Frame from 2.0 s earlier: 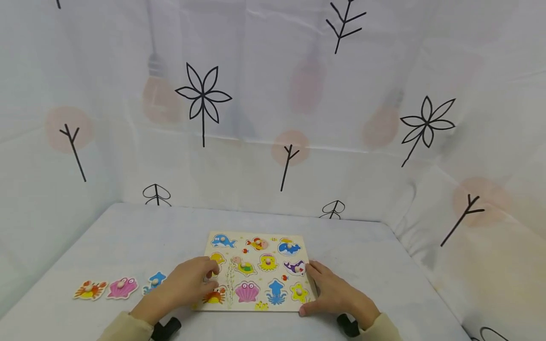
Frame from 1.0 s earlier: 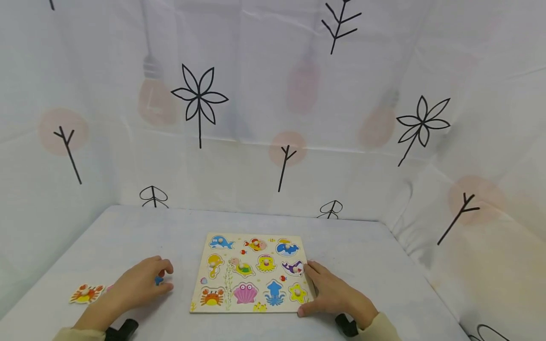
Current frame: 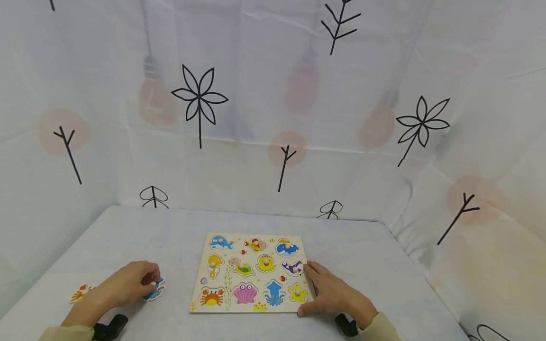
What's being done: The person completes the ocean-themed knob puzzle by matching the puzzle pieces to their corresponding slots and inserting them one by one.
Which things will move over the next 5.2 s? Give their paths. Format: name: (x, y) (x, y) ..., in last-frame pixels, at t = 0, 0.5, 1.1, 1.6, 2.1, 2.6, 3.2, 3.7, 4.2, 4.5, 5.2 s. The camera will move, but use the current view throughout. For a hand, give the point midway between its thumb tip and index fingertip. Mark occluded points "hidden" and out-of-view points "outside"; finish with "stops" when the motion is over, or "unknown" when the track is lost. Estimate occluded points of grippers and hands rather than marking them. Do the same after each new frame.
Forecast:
blue squid puzzle piece: (154, 289) (154, 289) (160, 287) (178, 286) (200, 284) (227, 291) (259, 296) (275, 295) stops
left hand: (163, 288) (163, 288) (169, 286) (186, 284) (209, 281) (237, 286) (266, 291) (281, 292) (284, 293) stops

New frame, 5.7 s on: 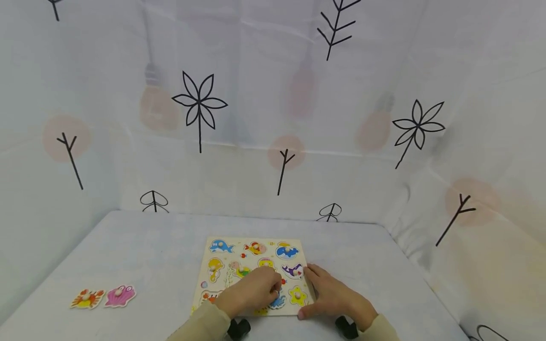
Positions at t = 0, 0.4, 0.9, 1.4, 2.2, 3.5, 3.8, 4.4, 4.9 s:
pink shell puzzle piece: (119, 296) (119, 296) (119, 296) (119, 296) hidden (124, 295) (124, 296) (138, 288) (175, 280)
left hand: (286, 296) (285, 297) (279, 296) (237, 288) (173, 290) (127, 296) (126, 297) (140, 288) (179, 281)

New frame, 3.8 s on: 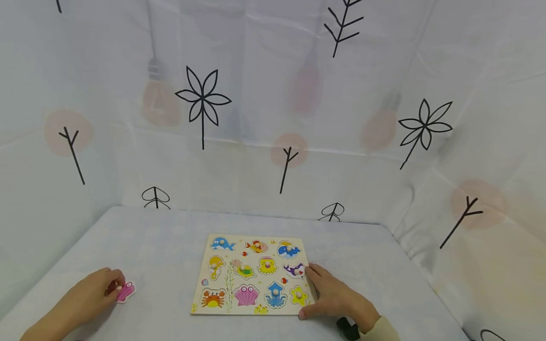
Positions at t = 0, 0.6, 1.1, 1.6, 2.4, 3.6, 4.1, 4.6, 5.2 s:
pink shell puzzle piece: (125, 292) (138, 284) (175, 278) (220, 279) (248, 295) stops
left hand: (127, 293) (141, 285) (180, 278) (226, 278) (251, 293) (255, 294) stops

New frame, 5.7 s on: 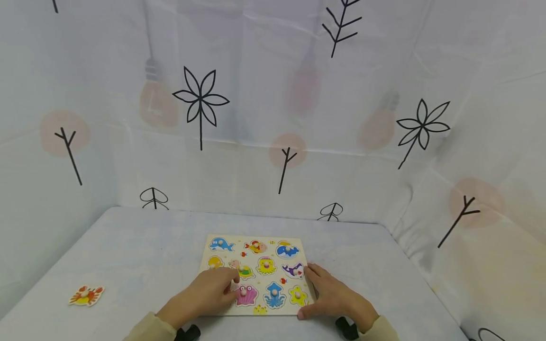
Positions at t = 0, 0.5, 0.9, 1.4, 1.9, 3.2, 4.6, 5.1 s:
orange crab puzzle piece: (86, 296) (86, 296) (86, 296) hidden hidden (92, 294) (167, 279) (189, 284)
left hand: (246, 292) (207, 282) (169, 277) (135, 280) (120, 285) (96, 295) (171, 281) (194, 286)

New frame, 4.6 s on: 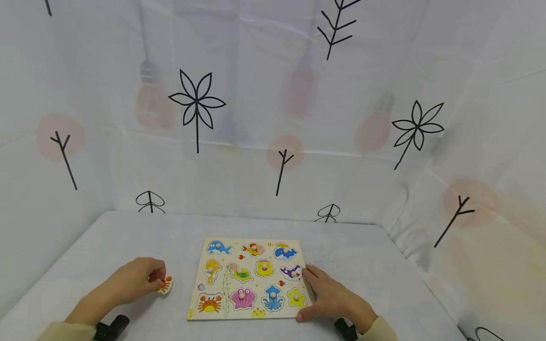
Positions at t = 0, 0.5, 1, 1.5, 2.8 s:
orange crab puzzle piece: (164, 284) (186, 288) (204, 294) (213, 301) (215, 303)
left hand: (168, 286) (191, 290) (208, 295) (219, 302) (220, 304)

